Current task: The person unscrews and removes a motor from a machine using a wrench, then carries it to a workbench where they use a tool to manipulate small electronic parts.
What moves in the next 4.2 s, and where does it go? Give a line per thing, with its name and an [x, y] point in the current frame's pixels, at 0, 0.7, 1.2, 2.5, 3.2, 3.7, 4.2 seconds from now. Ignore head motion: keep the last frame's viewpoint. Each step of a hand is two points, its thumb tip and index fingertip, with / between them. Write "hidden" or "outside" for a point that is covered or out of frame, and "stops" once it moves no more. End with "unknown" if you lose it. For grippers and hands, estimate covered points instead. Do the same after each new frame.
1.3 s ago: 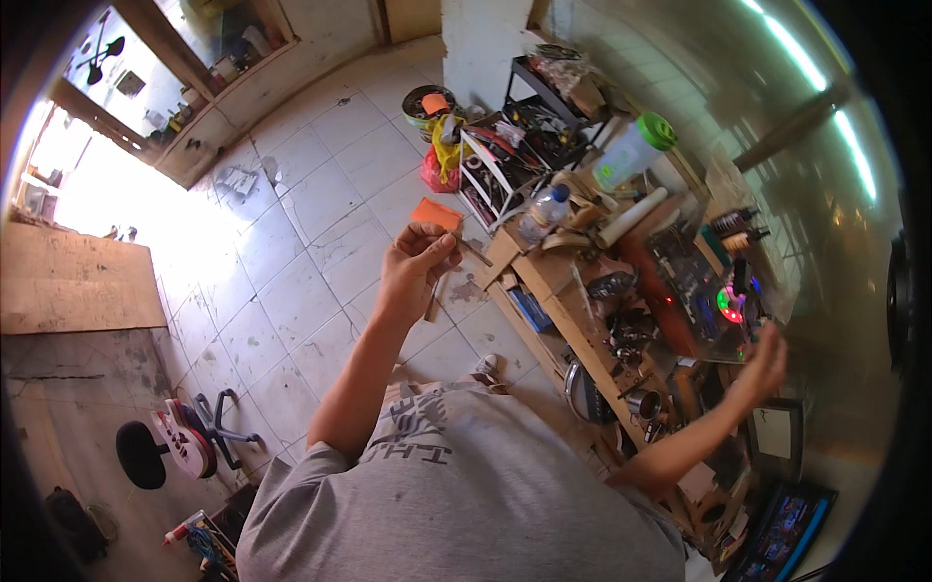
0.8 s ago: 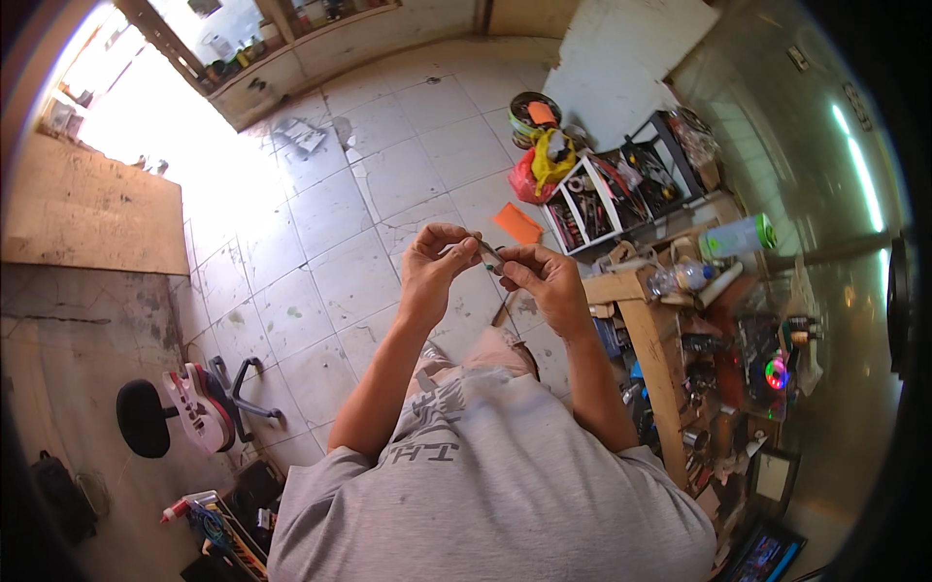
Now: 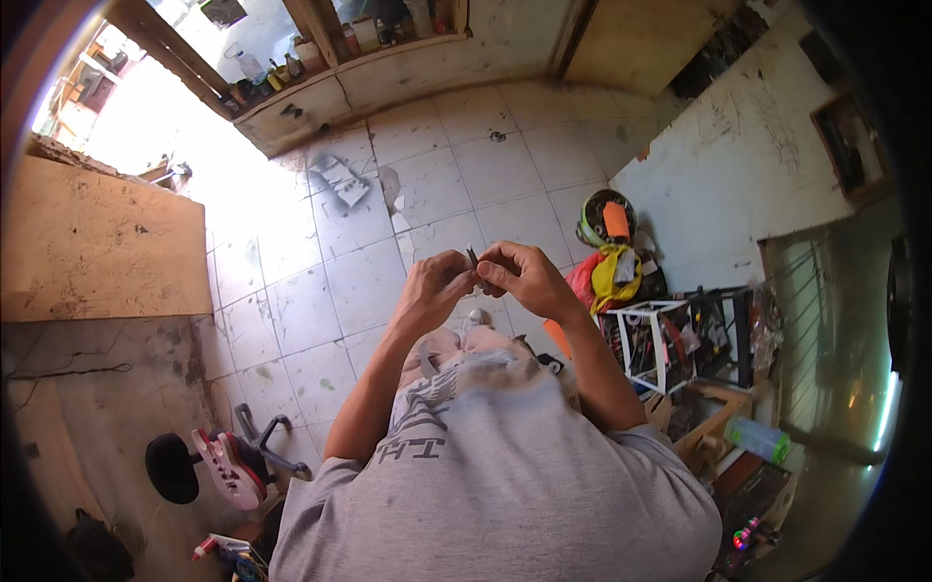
small metal router bit: [473, 262] [511, 61] [585, 30] [733, 80] [784, 128] [811, 158] [832, 203]
left hand: [475, 274]/[468, 280] [510, 51]/[508, 62] [584, 22]/[578, 27] [734, 81]/[731, 78] [787, 128]/[782, 127] [814, 161]/[812, 160] [834, 212]/[832, 209]
right hand: [479, 269]/[478, 269] [520, 49]/[522, 58] [595, 26]/[589, 29] [738, 81]/[734, 83] [789, 134]/[786, 133] [816, 160]/[815, 168] [834, 202]/[833, 212]

